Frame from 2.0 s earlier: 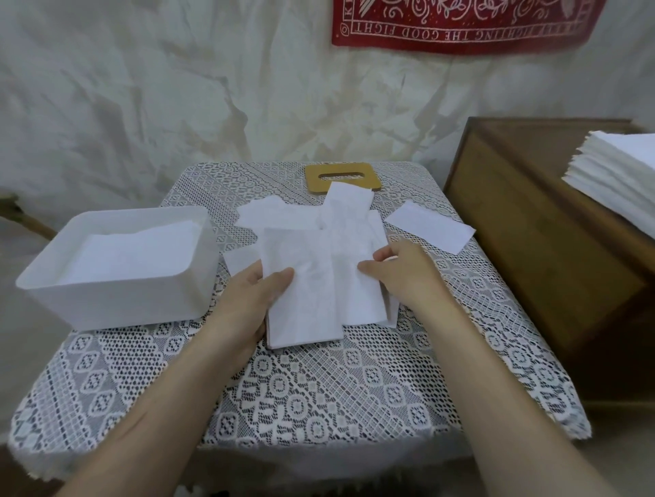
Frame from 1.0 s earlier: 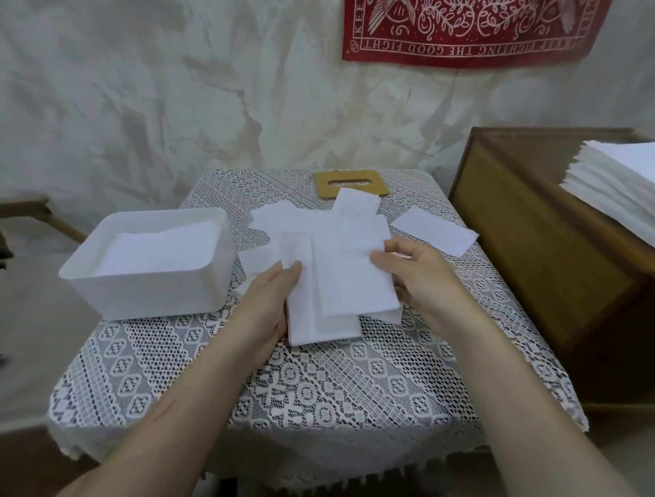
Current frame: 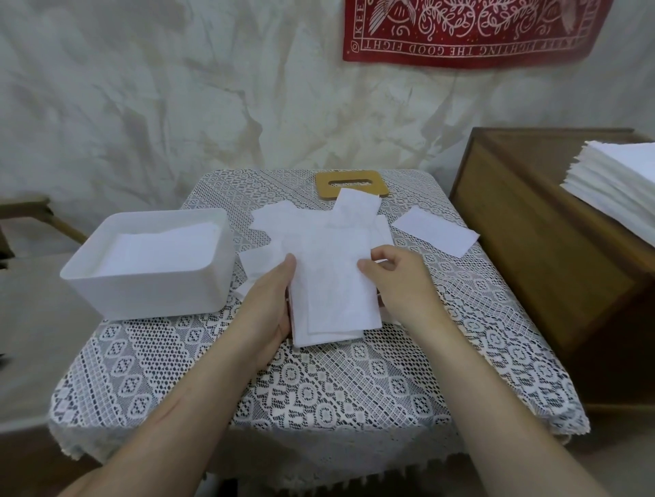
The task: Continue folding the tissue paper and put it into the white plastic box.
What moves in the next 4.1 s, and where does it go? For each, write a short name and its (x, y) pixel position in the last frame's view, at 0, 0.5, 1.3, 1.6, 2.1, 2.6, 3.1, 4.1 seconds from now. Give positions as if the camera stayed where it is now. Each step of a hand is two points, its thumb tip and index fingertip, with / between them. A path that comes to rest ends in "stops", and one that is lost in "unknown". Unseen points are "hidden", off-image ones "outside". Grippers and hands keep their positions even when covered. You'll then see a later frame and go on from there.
stack of folded white tissues: (312, 302) (320, 295) (325, 288) (315, 278) (313, 268) (313, 283) (313, 284) (331, 288)
white tissue sheet: (338, 280) (327, 284) (325, 284) hidden hidden hidden hidden hidden
white tissue sheet: hidden hidden (372, 240) (367, 246) (362, 245) (376, 275) (387, 231) (332, 284)
left hand: (291, 256)/(316, 258) (300, 254)/(321, 257) (314, 276)/(319, 264) (305, 265)/(310, 258) (302, 257)/(310, 251) (301, 268)/(310, 262) (293, 259)/(305, 259) (314, 263)/(327, 258)
right hand: (357, 255)/(353, 260) (348, 263)/(343, 266) (354, 275)/(358, 280) (392, 253)/(390, 255) (376, 246)/(381, 248) (395, 266)/(401, 280) (410, 221)/(407, 224) (351, 263)/(349, 267)

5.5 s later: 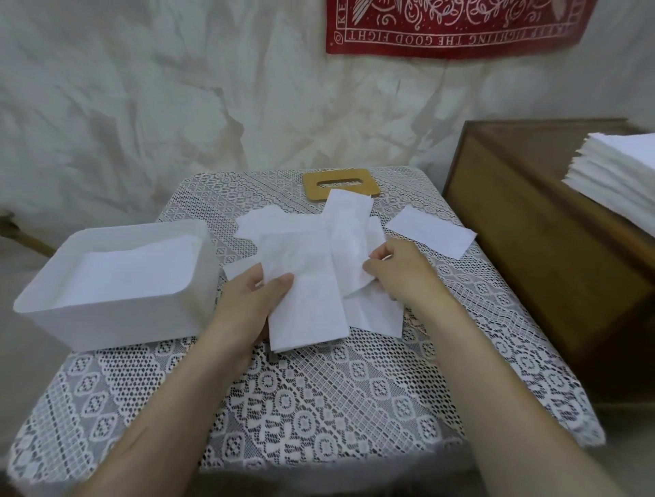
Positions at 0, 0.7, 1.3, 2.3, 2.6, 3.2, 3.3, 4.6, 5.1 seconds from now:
stack of folded white tissues: (302, 290) (308, 299) (308, 302) (315, 308) (315, 306) (317, 304) (317, 304) (312, 290) (309, 296)
white tissue sheet: (352, 256) (368, 285) (374, 297) (336, 298) (337, 298) (316, 299) (317, 299) hidden hidden
right hand: (369, 262)/(370, 267) (385, 263)/(388, 279) (386, 277)/(395, 290) (357, 267)/(354, 276) (358, 265)/(356, 269) (332, 269)/(334, 275) (331, 270)/(333, 276) (385, 254)/(389, 258) (386, 266)/(386, 265)

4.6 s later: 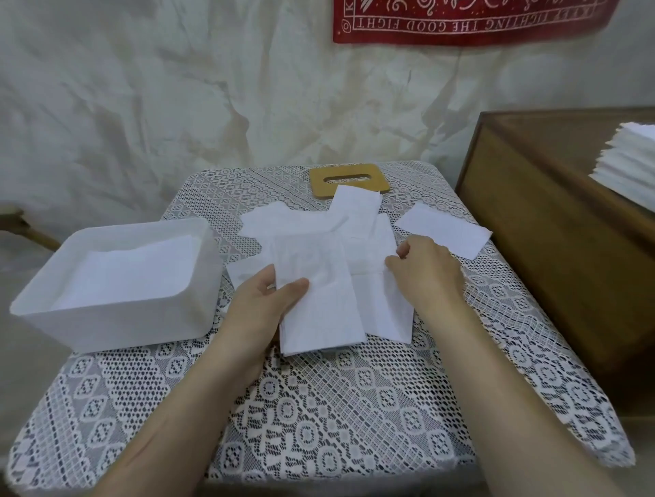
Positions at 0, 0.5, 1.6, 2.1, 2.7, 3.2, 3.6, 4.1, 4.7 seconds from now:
stack of folded white tissues: (317, 293) (314, 300) (320, 307) (309, 308) (313, 304) (319, 312) (326, 314) (325, 307) (312, 297)
white tissue sheet: (369, 246) (371, 248) (395, 255) (397, 282) (397, 241) (345, 289) (334, 294) (325, 301) hidden
left hand: (304, 282)/(308, 268) (302, 287)/(308, 274) (305, 295)/(312, 280) (297, 295)/(303, 283) (296, 286)/(306, 277) (296, 283)/(308, 278) (293, 268)/(320, 269) (313, 295)/(317, 276) (306, 297)/(304, 277)
right hand: (395, 254)/(399, 258) (396, 267)/(396, 266) (424, 251)/(424, 253) (421, 269)/(427, 280) (424, 233)/(419, 232) (369, 271)/(372, 281) (358, 277)/(362, 279) (350, 276)/(357, 278) (375, 277)/(373, 287)

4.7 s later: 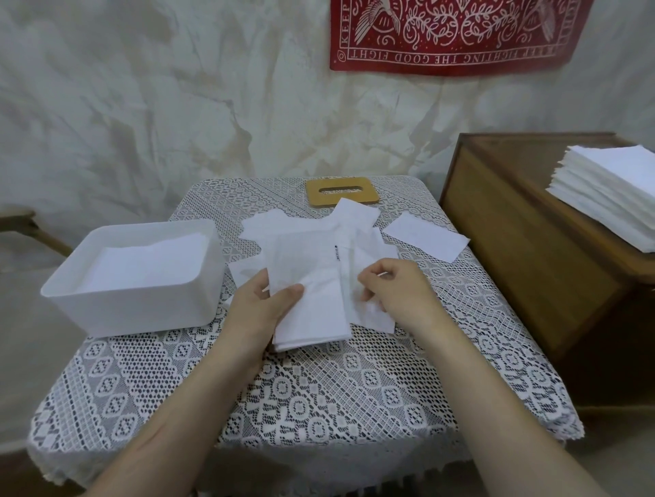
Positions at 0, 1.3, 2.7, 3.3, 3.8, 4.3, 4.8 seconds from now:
white tissue sheet: (364, 268) (372, 264) (361, 264) (361, 265) (365, 281) (365, 286) (371, 285)
right hand: (362, 274)/(360, 283) (392, 262)/(403, 273) (373, 278)/(385, 276) (374, 278)/(385, 284) (374, 295)/(380, 299) (370, 277)/(392, 281) (386, 278)/(394, 280)

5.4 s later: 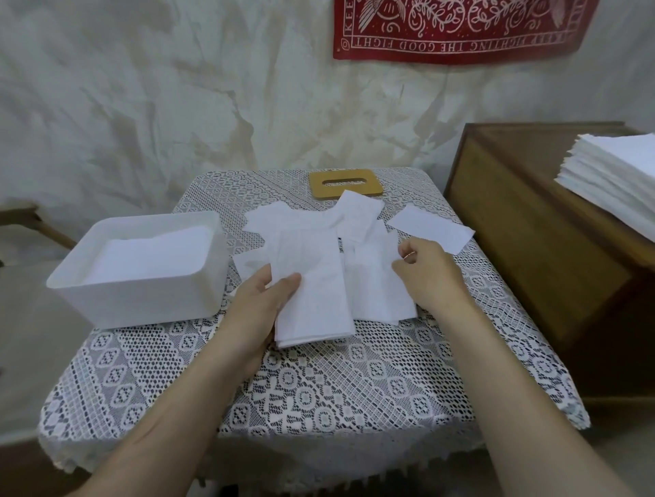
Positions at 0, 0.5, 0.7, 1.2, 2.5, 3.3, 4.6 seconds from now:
white tissue sheet: (379, 280) (365, 248) (331, 282) (316, 283) (312, 289) hidden hidden
white tissue sheet: hidden hidden hidden hidden (368, 245) (367, 256) (377, 285)
left hand: (296, 275)/(302, 267) (285, 268)/(297, 266) (285, 265)/(298, 265) (283, 260)/(301, 264) (297, 274)/(301, 267) (298, 269)/(300, 260) (299, 278)/(301, 268)
right hand: (396, 259)/(395, 257) (385, 236)/(381, 233) (352, 256)/(346, 257) (333, 256)/(327, 255) (325, 274)/(331, 289) (386, 260)/(385, 261) (389, 275)/(404, 274)

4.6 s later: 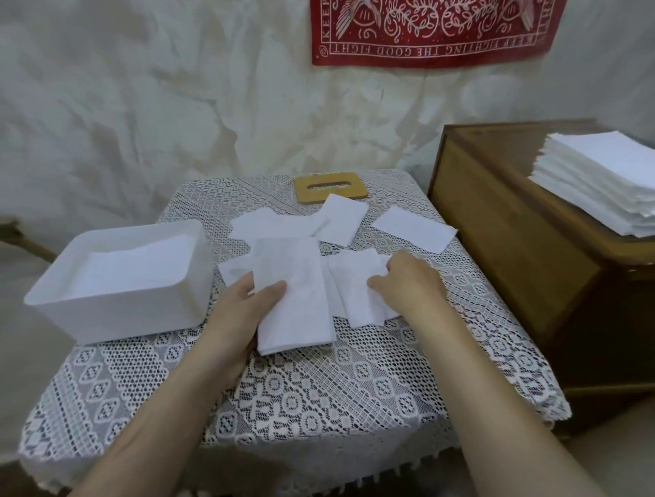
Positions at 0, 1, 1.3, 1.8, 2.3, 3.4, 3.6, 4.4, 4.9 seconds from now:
stack of folded white tissues: (292, 295) (300, 299) (304, 298) (300, 298) (302, 291) (298, 287) (298, 289) stops
white tissue sheet: (362, 287) (318, 282) (307, 286) (312, 280) (300, 288) hidden hidden hidden hidden
white tissue sheet: (390, 307) (390, 307) (390, 307) (390, 307) (390, 307) (355, 283) (354, 275) (359, 285) (352, 252)
left hand: (283, 284)/(286, 273) (279, 270)/(294, 266) (278, 262)/(295, 264) (282, 268)/(296, 263) (281, 274)/(292, 267) (290, 278)/(294, 265) (289, 279)/(294, 266) (280, 279)/(288, 273) (271, 270)/(289, 268)
right hand: (374, 277)/(389, 275) (338, 262)/(336, 265) (326, 268)/(322, 271) (332, 265)/(323, 263) (323, 270)/(331, 267) (384, 264)/(385, 266) (380, 248)/(380, 250) (374, 267)/(375, 263) (367, 224)/(358, 222)

